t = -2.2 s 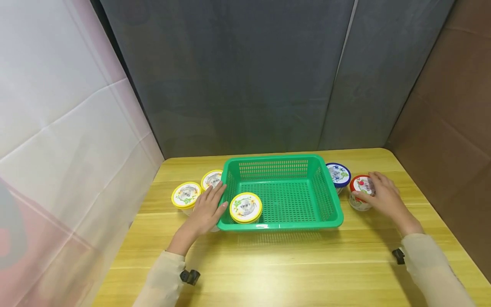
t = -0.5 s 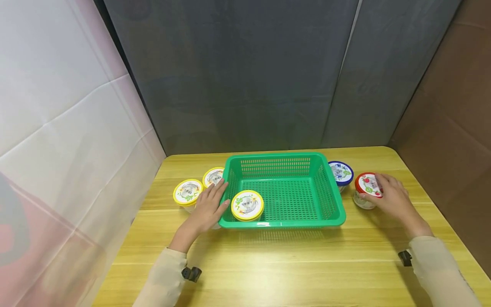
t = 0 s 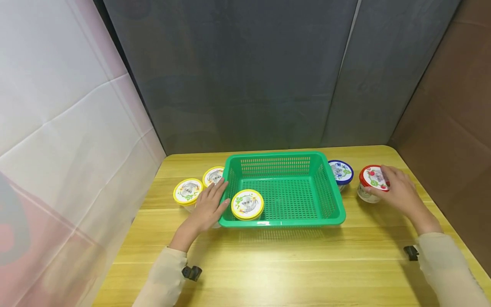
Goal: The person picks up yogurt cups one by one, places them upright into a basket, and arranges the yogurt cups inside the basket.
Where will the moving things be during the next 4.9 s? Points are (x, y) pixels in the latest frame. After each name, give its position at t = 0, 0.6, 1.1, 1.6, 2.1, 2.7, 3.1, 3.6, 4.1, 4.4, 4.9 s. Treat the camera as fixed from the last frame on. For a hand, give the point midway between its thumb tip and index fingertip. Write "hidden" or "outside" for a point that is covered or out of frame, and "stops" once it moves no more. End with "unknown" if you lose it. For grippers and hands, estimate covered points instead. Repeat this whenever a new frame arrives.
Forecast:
yogurt cup with red lid: (374, 182) (372, 178) (366, 175) (354, 172) (334, 171) (310, 176) (297, 184) (289, 193) (284, 198) (283, 201) (281, 202)
right hand: (360, 175) (359, 171) (351, 169) (341, 167) (321, 166) (296, 173) (282, 181) (274, 190) (269, 197) (267, 198) (265, 199)

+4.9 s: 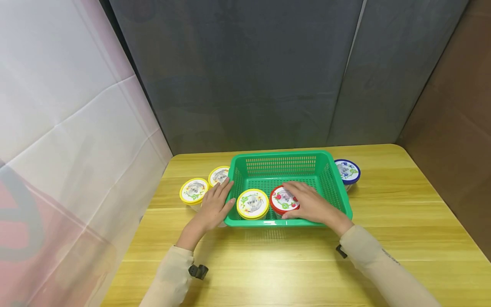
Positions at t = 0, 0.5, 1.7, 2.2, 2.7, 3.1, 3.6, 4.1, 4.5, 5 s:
right hand: (270, 199) (271, 199) (271, 200) (270, 200) (271, 199) (277, 191) (293, 178) (315, 167) (326, 161) (335, 164)

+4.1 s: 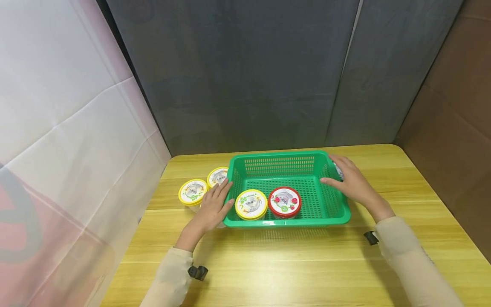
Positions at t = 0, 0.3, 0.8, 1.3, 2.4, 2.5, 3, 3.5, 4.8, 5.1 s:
yogurt cup with blue lid: (340, 172) (340, 172) (340, 172) (344, 174) (346, 174) (347, 174) (350, 172) (355, 166) (347, 152) (338, 154)
right hand: (313, 167) (325, 162) (333, 164) (333, 167) (335, 170) (335, 170) (341, 168) (346, 161) (337, 150) (328, 152)

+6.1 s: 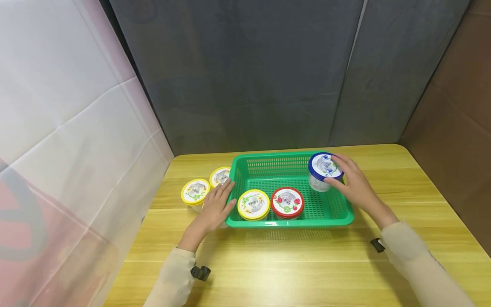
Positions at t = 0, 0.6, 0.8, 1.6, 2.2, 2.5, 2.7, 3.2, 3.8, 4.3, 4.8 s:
yogurt cup with blue lid: (325, 171) (323, 182) (323, 187) (323, 198) stops
right hand: (316, 168) (315, 178) (314, 182) (315, 193) (314, 195) (313, 196) (313, 197) (313, 197) (313, 198) (316, 199) (320, 199)

